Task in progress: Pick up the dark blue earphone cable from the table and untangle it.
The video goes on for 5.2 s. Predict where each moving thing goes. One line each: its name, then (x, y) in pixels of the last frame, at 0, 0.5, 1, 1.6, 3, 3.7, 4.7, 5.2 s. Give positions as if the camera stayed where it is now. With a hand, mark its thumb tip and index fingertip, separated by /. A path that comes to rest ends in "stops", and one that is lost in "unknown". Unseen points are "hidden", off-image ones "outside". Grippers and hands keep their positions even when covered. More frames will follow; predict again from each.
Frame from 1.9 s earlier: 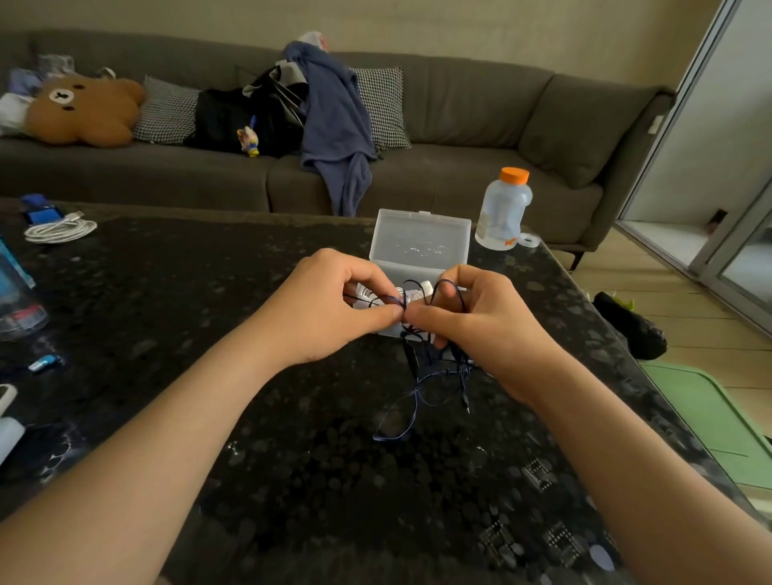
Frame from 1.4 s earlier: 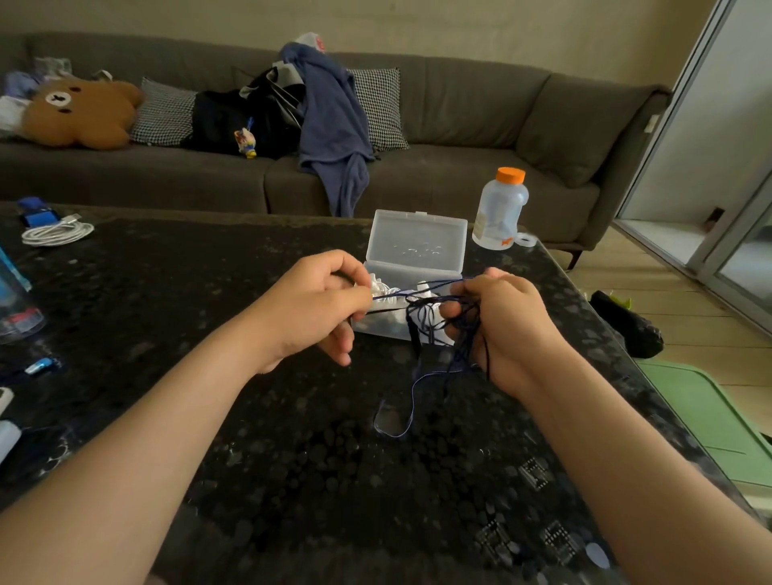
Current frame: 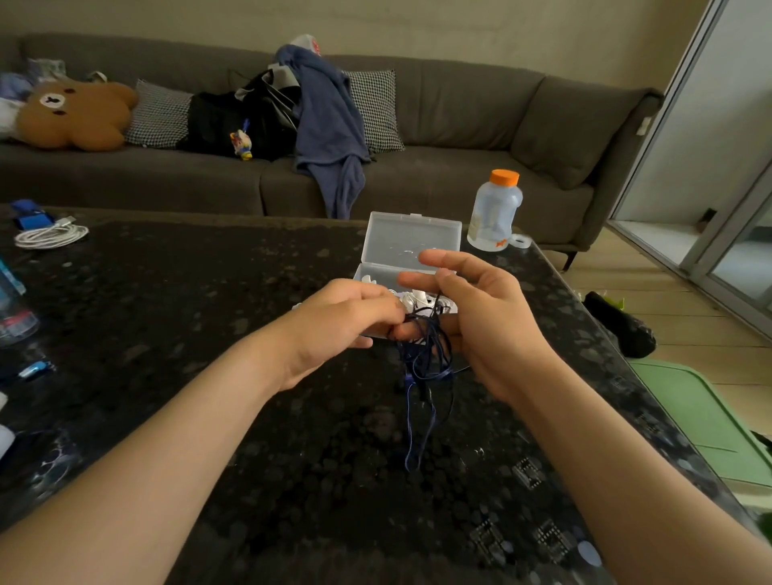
dark blue earphone cable: (425, 352) (398, 339) (378, 337) (378, 395) (403, 329) (404, 380) (399, 328) (373, 329)
left hand: (410, 306)/(417, 328) (368, 292)/(366, 293) (310, 249)/(312, 261) (361, 242)/(366, 268) (325, 273)/(303, 312) (385, 306)/(381, 339) (367, 296)/(381, 300) (313, 287)/(321, 274)
right hand: (439, 272)/(421, 259) (415, 300)/(427, 256) (372, 341)/(377, 329) (361, 364)/(360, 373) (469, 327)/(461, 308) (431, 291)/(396, 321) (418, 294)/(423, 294) (419, 308)/(441, 340)

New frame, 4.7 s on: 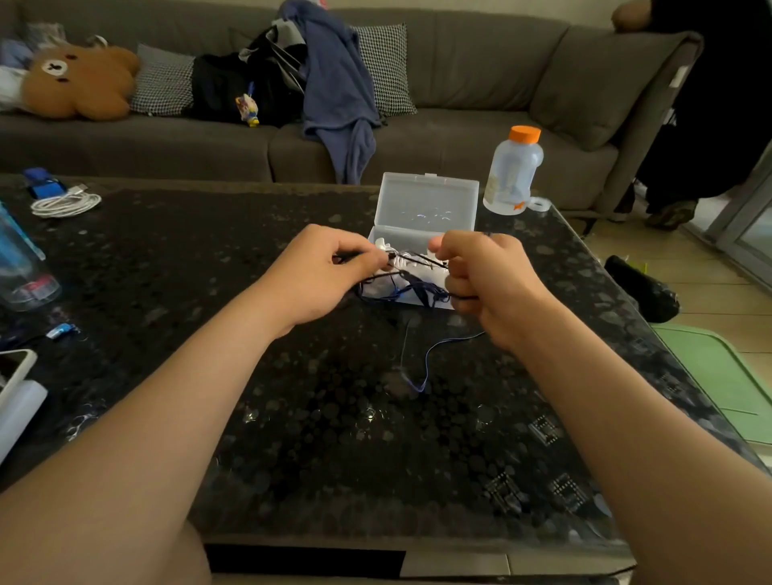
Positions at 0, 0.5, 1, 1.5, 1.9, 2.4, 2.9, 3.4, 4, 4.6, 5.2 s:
dark blue earphone cable: (415, 287) (388, 289) (409, 300) (383, 299) (396, 275) (408, 275) (405, 265) (412, 273) (407, 278) (398, 288) (403, 269)
left hand: (383, 255)/(397, 258) (327, 247)/(335, 234) (344, 215)/(346, 265) (314, 198)/(341, 273) (328, 188)/(364, 270) (388, 275)/(404, 267) (380, 238)/(391, 241) (395, 254)/(393, 249) (368, 224)/(379, 235) (342, 250)/(339, 204) (320, 268)/(257, 147)
right hand: (435, 252)/(440, 251) (435, 268)/(458, 301) (461, 225)/(450, 264) (399, 307)/(417, 328) (423, 245)/(423, 256) (415, 270)/(422, 266) (403, 258)/(395, 251) (405, 267)/(402, 273) (413, 294)/(401, 296) (441, 307)/(439, 298) (435, 274)/(446, 242)

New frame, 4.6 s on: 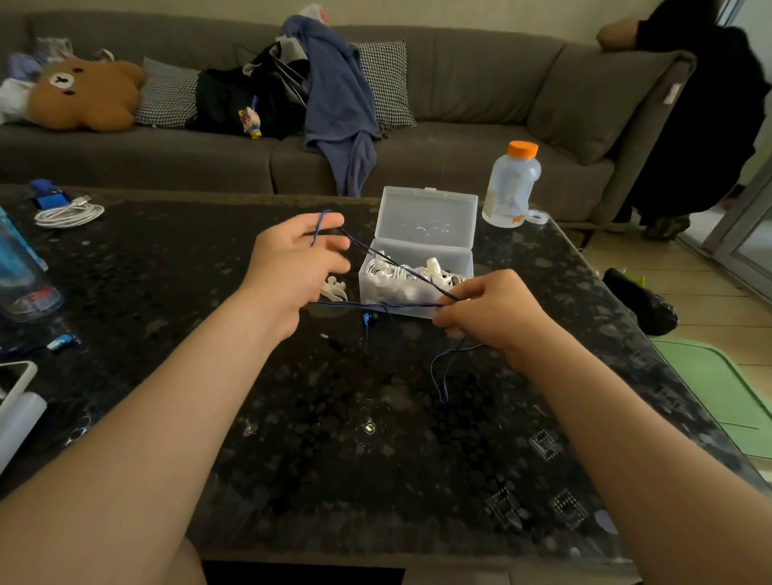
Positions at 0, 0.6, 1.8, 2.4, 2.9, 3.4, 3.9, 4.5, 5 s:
dark blue earphone cable: (398, 302) (403, 284) (413, 271) (427, 289) (438, 287) (430, 303) (439, 304) (434, 301) (420, 303)
left hand: (343, 264)/(340, 219) (320, 281)/(261, 164) (332, 290)/(255, 209) (380, 283)/(339, 191) (328, 292)/(293, 265) (409, 358)/(377, 345) (406, 325)/(409, 317) (367, 218)/(377, 222) (380, 331)/(388, 337)
right hand: (440, 321)/(438, 311) (434, 288)/(445, 257) (476, 242)/(454, 245) (493, 242)/(466, 245) (488, 235)/(459, 241) (475, 229)/(443, 236) (491, 224)/(459, 229) (497, 223)/(465, 227) (463, 233)/(436, 243)

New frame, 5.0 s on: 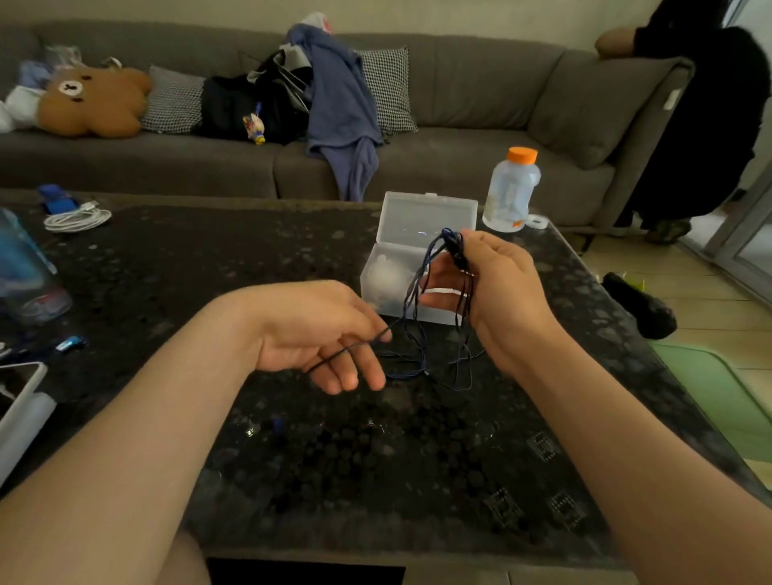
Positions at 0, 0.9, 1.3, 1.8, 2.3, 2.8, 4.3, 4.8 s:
dark blue earphone cable: (420, 306) (409, 290) (413, 310) (395, 320) (395, 320) (361, 293) (394, 291) (408, 301)
left hand: (380, 333)/(388, 339) (396, 268)/(408, 259) (396, 261)/(421, 279) (383, 240)/(398, 266) (388, 243)/(388, 276) (332, 247)/(335, 260) (283, 229)/(308, 240) (286, 234)/(325, 248)
right hand: (461, 238)/(435, 248) (471, 237)/(450, 251) (451, 247)/(426, 264) (418, 283)/(413, 263) (452, 273)/(430, 283) (458, 268)/(473, 285) (505, 311)/(519, 312) (464, 288)/(459, 294)

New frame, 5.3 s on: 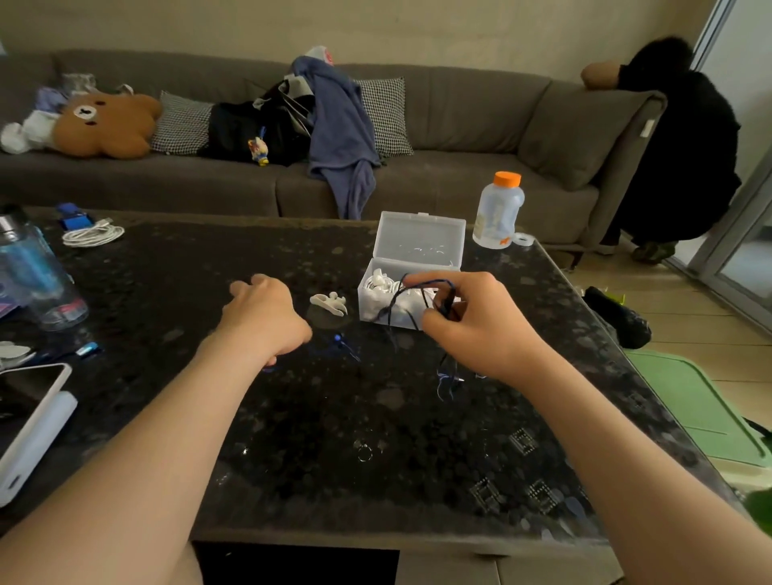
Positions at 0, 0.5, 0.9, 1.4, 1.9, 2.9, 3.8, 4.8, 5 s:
dark blue earphone cable: (398, 323) (379, 364) (374, 325) (368, 333) (367, 332) (380, 325) (392, 367) (397, 360) (398, 360)
left hand: (305, 335)/(266, 306) (411, 310)/(416, 300) (374, 257)/(372, 258) (314, 253)/(324, 248) (333, 252)/(362, 259) (311, 266)/(307, 295) (355, 262)/(374, 276) (353, 248)/(370, 247) (304, 221)/(317, 214)
right hand: (431, 312)/(404, 288) (397, 327)/(414, 341) (410, 272)/(394, 279) (411, 282)/(399, 302) (422, 267)/(407, 300) (456, 242)/(450, 257) (416, 309)/(411, 325) (403, 330)/(402, 348) (407, 346)/(407, 367)

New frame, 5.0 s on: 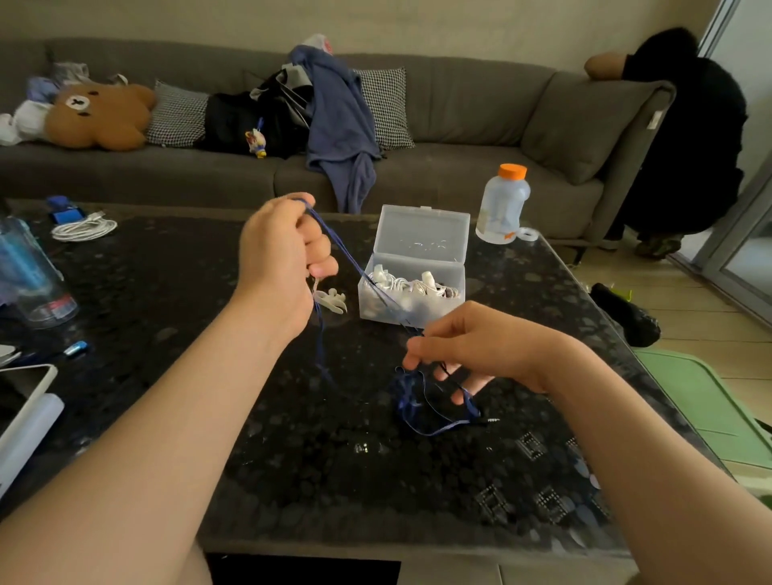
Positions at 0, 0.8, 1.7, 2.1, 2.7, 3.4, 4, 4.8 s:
dark blue earphone cable: (401, 362) (410, 307) (402, 321) (408, 331) (417, 342) (407, 355) (392, 357) (284, 400)
left hand: (302, 215)/(315, 207) (344, 248)/(343, 234) (401, 278)/(413, 274) (411, 300)/(424, 286) (400, 311)/(406, 299) (406, 324)/(421, 312) (344, 300)/(355, 265) (326, 292)/(301, 311)
right hand: (410, 347)/(410, 369) (427, 276)/(420, 276) (428, 273)/(423, 281) (423, 270)/(419, 291) (422, 285)/(421, 301) (423, 290)/(421, 300) (460, 285)/(447, 293) (368, 364)/(367, 359)

